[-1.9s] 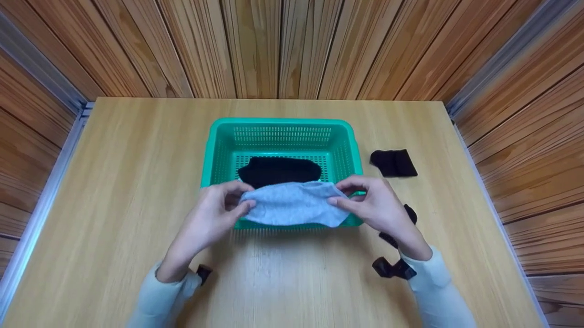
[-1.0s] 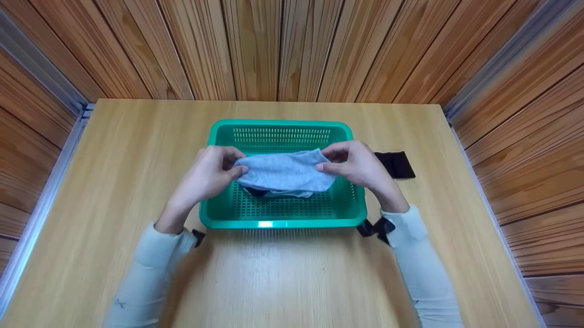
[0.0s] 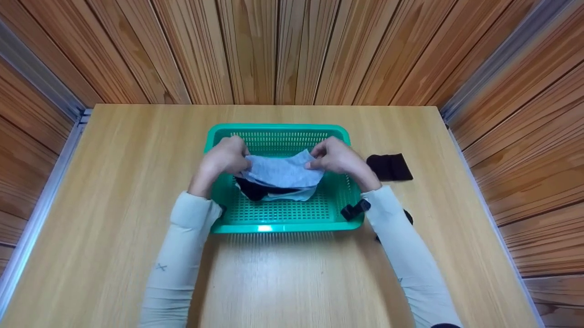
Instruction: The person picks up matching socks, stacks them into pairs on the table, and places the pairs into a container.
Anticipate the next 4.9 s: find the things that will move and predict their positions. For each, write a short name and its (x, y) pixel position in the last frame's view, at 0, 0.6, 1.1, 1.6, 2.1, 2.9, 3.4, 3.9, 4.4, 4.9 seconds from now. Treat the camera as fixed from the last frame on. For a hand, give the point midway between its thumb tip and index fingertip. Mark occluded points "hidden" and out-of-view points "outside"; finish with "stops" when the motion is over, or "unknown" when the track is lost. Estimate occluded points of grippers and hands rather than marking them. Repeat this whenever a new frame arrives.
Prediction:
left hand: (249, 164) (253, 170) (253, 171) (249, 172) (248, 167) (256, 159) (239, 156) (228, 156) stops
right hand: (312, 164) (314, 169) (313, 171) (311, 170) (313, 164) (352, 148) (379, 150) (386, 158) (388, 164) (388, 165)

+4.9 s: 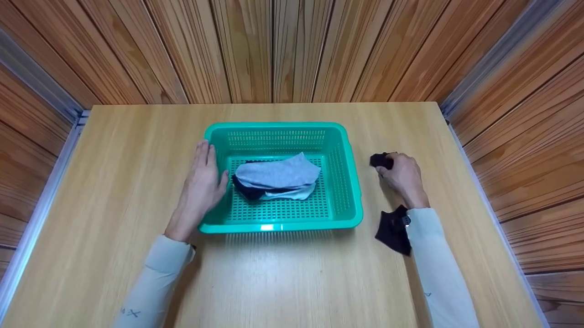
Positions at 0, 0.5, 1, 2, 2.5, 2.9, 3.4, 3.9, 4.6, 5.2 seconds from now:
black ankle sock: (382, 161) (385, 163) (386, 167) (387, 185) (365, 222) (333, 249) (313, 259) (294, 268) (290, 277) (287, 278)
left hand: (225, 158) (225, 158) (225, 158) (225, 158) (238, 181) (280, 250) (300, 271) (291, 263) (270, 265) (258, 269)
right hand: (387, 162) (391, 164) (389, 167) (386, 185) (362, 223) (332, 249) (312, 260) (299, 268) (317, 271) (319, 271)

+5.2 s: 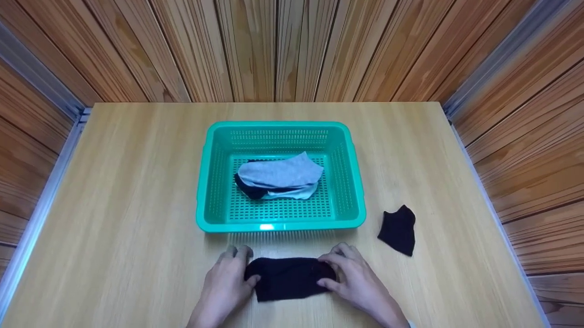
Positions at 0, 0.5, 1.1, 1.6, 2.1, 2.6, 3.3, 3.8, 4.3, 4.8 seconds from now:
black ankle sock: (290, 278) (291, 278) (292, 275) (298, 269) (299, 267) (293, 279) stops
left hand: (260, 268) (275, 287) (274, 289) (275, 278) (275, 257) (266, 268) (263, 277) (262, 270) (261, 256) (254, 232)
right hand: (322, 271) (318, 287) (334, 281) (333, 265) (331, 263) (323, 275) (324, 275) (328, 267) (352, 255) (385, 234)

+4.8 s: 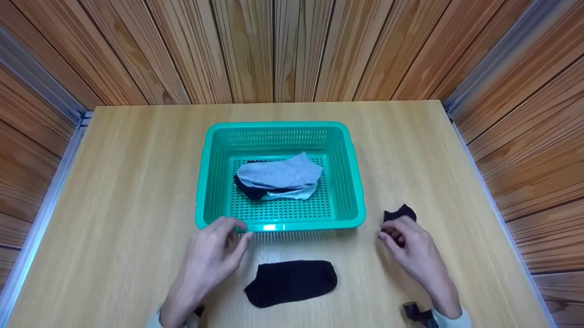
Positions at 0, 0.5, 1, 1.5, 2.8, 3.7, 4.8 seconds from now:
black ankle sock: (399, 218) (396, 227) (397, 226) (394, 227) (367, 245) (337, 262) (297, 274)
left hand: (253, 233) (237, 193) (227, 169) (225, 168) (225, 169) (237, 188) (302, 264)
right hand: (385, 233) (402, 223) (409, 219) (404, 220) (373, 233) (341, 251) (303, 276)

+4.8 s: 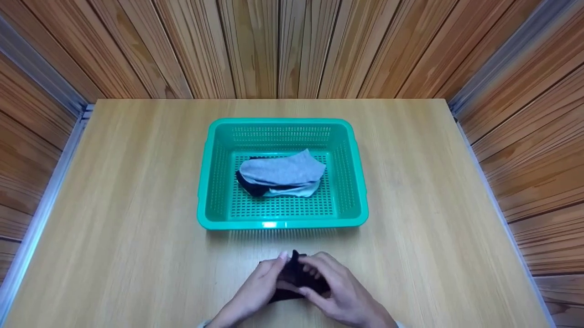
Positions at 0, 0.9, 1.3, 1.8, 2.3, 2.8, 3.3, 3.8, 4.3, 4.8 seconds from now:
black ankle sock: (284, 294) (284, 294) (287, 292) (290, 289) (293, 287) (293, 284) (289, 276) (288, 267) (290, 251) (284, 219)
black ankle sock: (301, 273) (297, 272) (291, 279) (293, 279) (296, 280) (298, 277) (295, 267) (291, 258) (289, 240) (290, 214)
left hand: (303, 262) (279, 273) (260, 283) (263, 281) (271, 286) (277, 272) (269, 263) (265, 250) (257, 231) (256, 208)
right hand: (304, 274) (328, 266) (323, 281) (329, 270) (331, 267) (335, 263) (333, 258) (332, 251) (337, 235) (334, 211)

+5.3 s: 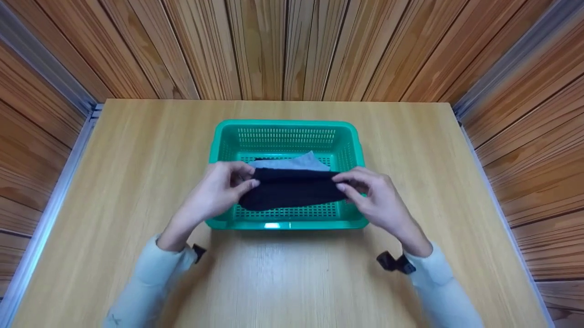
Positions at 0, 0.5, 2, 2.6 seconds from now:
black ankle sock: (291, 191) (290, 174) (284, 171) (284, 170)
black ankle sock: (292, 186) (291, 170) (284, 169) (285, 167)
left hand: (262, 181) (264, 163) (259, 164) (255, 160)
right hand: (339, 186) (334, 170) (316, 171) (323, 167)

